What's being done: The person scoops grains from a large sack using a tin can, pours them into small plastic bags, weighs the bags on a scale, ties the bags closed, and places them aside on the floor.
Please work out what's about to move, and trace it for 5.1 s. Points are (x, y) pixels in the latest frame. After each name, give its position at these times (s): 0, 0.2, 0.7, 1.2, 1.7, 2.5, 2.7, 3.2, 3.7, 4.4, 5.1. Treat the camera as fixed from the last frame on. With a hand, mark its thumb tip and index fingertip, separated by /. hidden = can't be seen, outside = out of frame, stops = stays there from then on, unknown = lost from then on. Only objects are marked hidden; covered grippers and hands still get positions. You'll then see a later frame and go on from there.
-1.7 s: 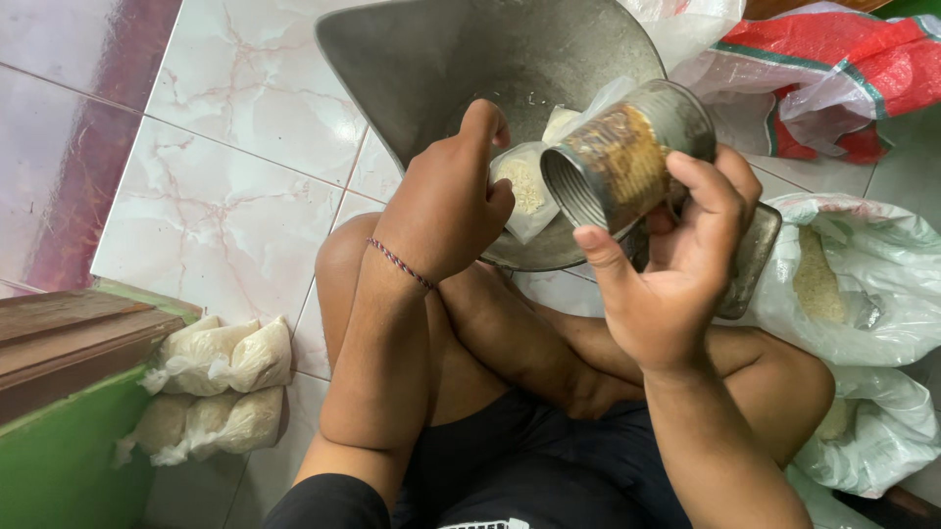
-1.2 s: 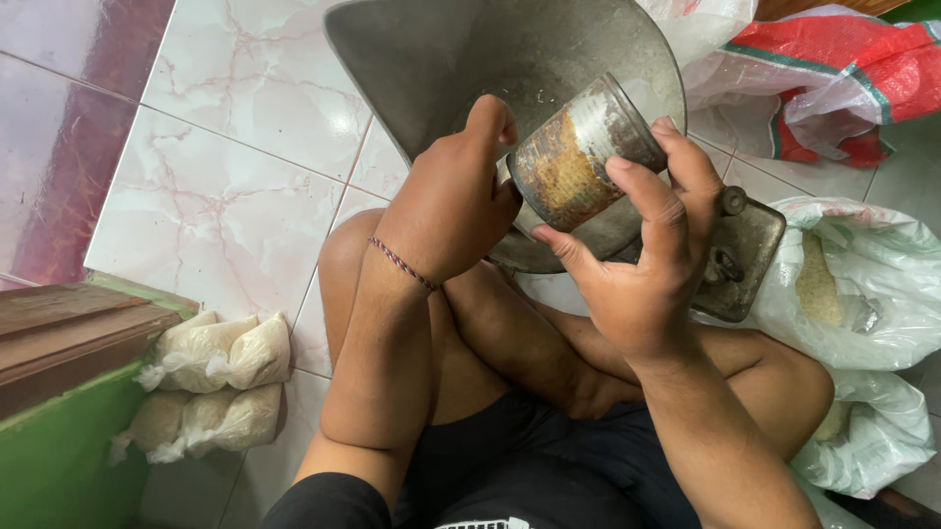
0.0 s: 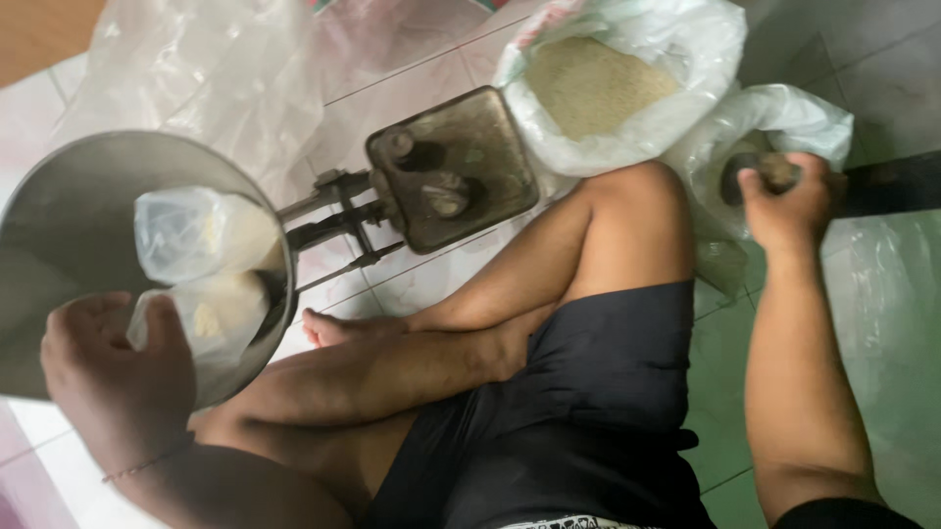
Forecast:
rusty tin can: (762, 176) (742, 156) (761, 166) (675, 106) (161, 238) (100, 280) (206, 197) (649, 35) (581, 97) stops
small plastic bag of grain: (210, 316) (202, 318) (204, 323) (172, 346) (116, 354) (119, 367) (122, 348) (175, 325) (214, 305) (299, 427) (473, 342)
left hand: (153, 309)/(129, 310) (133, 314)/(127, 348) (139, 311)/(142, 329) (143, 363)/(121, 342) (91, 368)/(58, 346) (85, 369)/(51, 351) (93, 358)/(66, 339) (141, 332)/(145, 316) (176, 298)/(152, 293) (214, 442)/(231, 430) (465, 331)/(459, 343)
right hand: (750, 172)/(791, 157) (723, 166)/(763, 140) (783, 162)/(809, 162) (713, 136)/(682, 104) (135, 355)/(102, 246) (99, 390)/(19, 344) (158, 289)/(172, 172) (622, 74)/(657, 50) (272, 321)/(251, 306) (338, 374)/(286, 321) (457, 278)/(421, 325)

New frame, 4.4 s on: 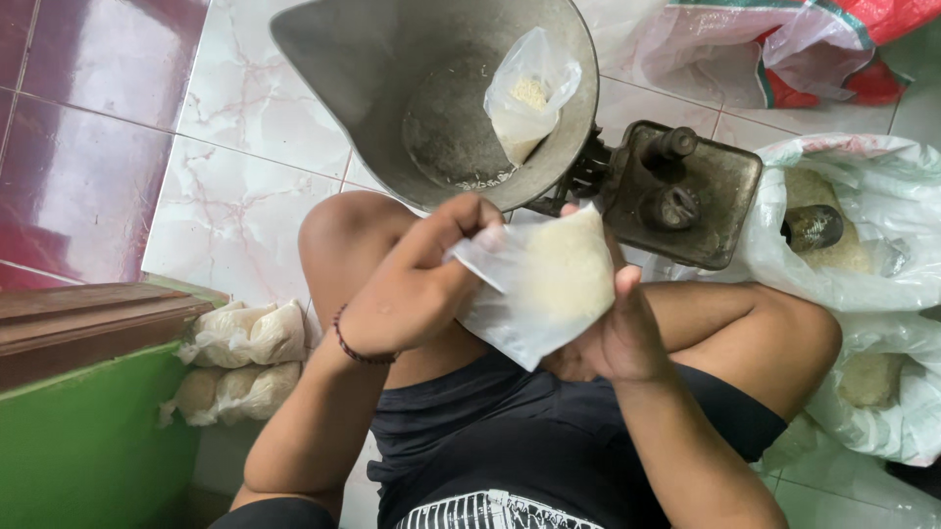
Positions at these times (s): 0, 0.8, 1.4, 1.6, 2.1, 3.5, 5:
small plastic bag of grain: (544, 282) (612, 335) (653, 342) (624, 325) (621, 300) (633, 352) (649, 422)
left hand: (494, 241)/(507, 243) (612, 322)/(596, 327) (675, 404)/(693, 398) (663, 317)/(675, 328) (604, 279)/(619, 264) (615, 366)/(625, 324) (690, 405)/(672, 420)
right hand: (629, 269)/(567, 203) (642, 279)/(584, 290) (644, 286)/(610, 314) (637, 283)/(617, 280) (636, 287)/(644, 284) (622, 388)/(653, 350) (768, 376)/(744, 373)

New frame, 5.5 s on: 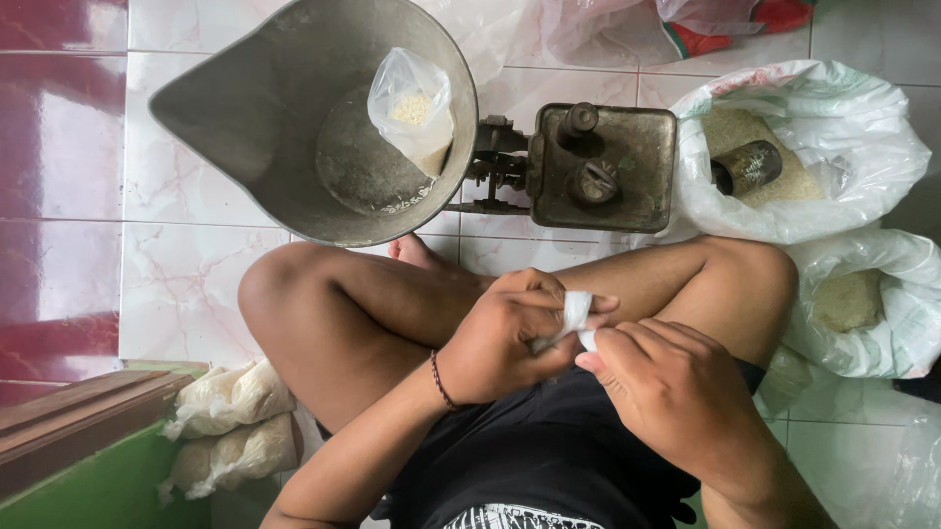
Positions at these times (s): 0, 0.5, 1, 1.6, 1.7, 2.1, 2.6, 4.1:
small plastic bag of grain: (570, 323) (565, 398) (545, 370) (587, 353) (584, 345) (565, 342) (570, 342) (605, 307)
left hand: (586, 338)/(612, 316) (577, 407)/(560, 393) (561, 366)/(561, 355) (577, 360)/(586, 344) (575, 356)/(586, 343) (569, 320)/(537, 284) (586, 330)/(554, 289) (615, 296)/(612, 296)
right hand: (582, 354)/(610, 365) (580, 401)/(565, 357) (564, 368)/(581, 370) (599, 334)/(600, 341) (605, 320)/(604, 335) (591, 313)/(603, 283) (594, 313)/(584, 304) (621, 297)/(624, 287)

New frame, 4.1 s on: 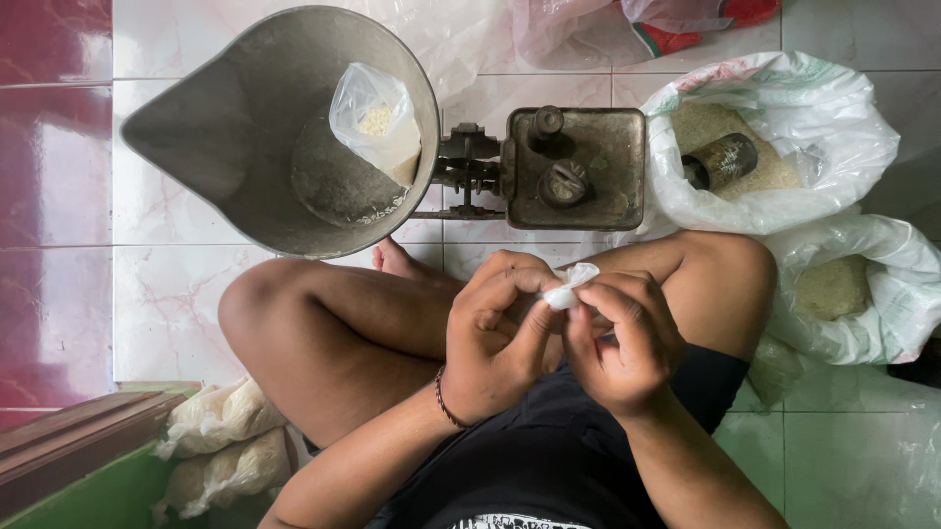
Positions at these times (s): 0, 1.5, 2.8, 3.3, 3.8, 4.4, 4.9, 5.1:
small plastic bag of grain: (559, 304) (543, 306) (344, 400) (256, 455) (284, 442) (291, 434) (292, 465) (304, 497)
left hand: (564, 292)/(562, 293) (564, 288)/(563, 265) (330, 428)/(323, 384) (275, 460)/(256, 455) (298, 456)/(280, 462) (302, 447)/(286, 450) (310, 492)/(283, 478) (320, 522)/(290, 510)
right hand: (576, 294)/(578, 283) (587, 274)/(582, 278) (413, 403)/(392, 338) (458, 360)/(440, 337) (467, 354)/(451, 340) (470, 344)/(455, 333) (475, 342)/(461, 329) (475, 337)/(463, 323)

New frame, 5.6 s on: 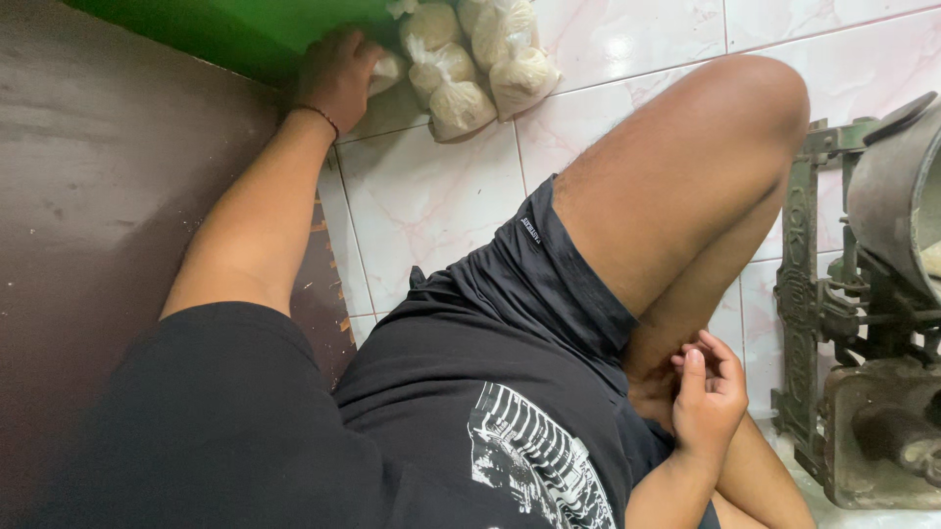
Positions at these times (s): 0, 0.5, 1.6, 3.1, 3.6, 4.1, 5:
small plastic bag of grain: (382, 71) (405, 54) hidden hidden hidden hidden hidden
small plastic bag of grain: (931, 259) (931, 259) outside outside outside outside (750, 334)
left hand: (369, 76)/(369, 69) (403, 70)/(416, 32) outside outside outside outside (913, 400)/(918, 388)
right hand: (698, 351)/(702, 334) (696, 356)/(702, 340) (720, 371)/(724, 353) (734, 258)/(706, 271) (757, 262)/(716, 272) (756, 265)/(721, 270) (752, 314)/(734, 300)

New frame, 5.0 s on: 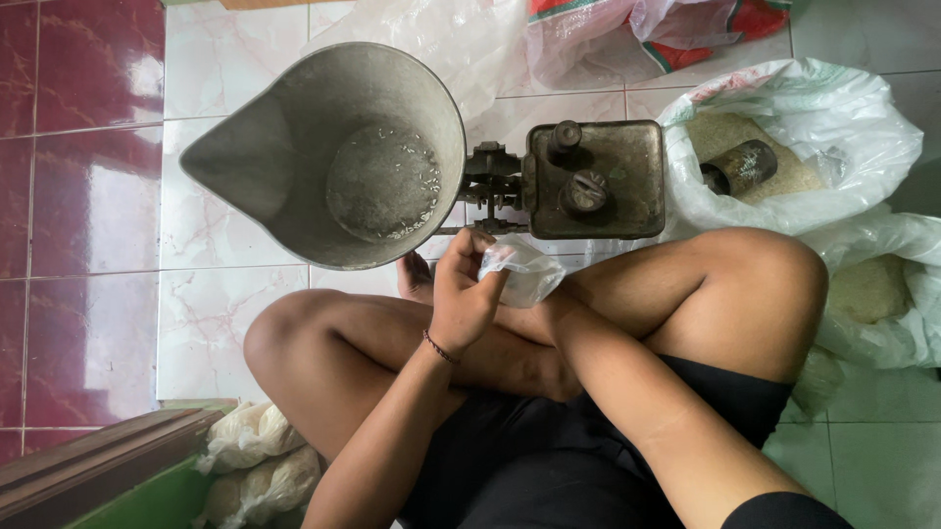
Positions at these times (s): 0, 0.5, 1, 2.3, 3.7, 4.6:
small plastic bag of grain: (522, 273) (522, 260) (526, 276) (534, 255) (549, 297) (587, 309)
left hand: (508, 256)/(494, 259) (491, 242)/(483, 243) (529, 255)/(513, 259) (507, 262)/(500, 260) (544, 283)/(552, 291) (605, 305)/(576, 313)
right hand: (502, 272)/(496, 277) (541, 269)/(532, 265) (537, 268)/(523, 258) (574, 248)/(563, 235) (544, 327)/(557, 241) (670, 218)/(646, 243)

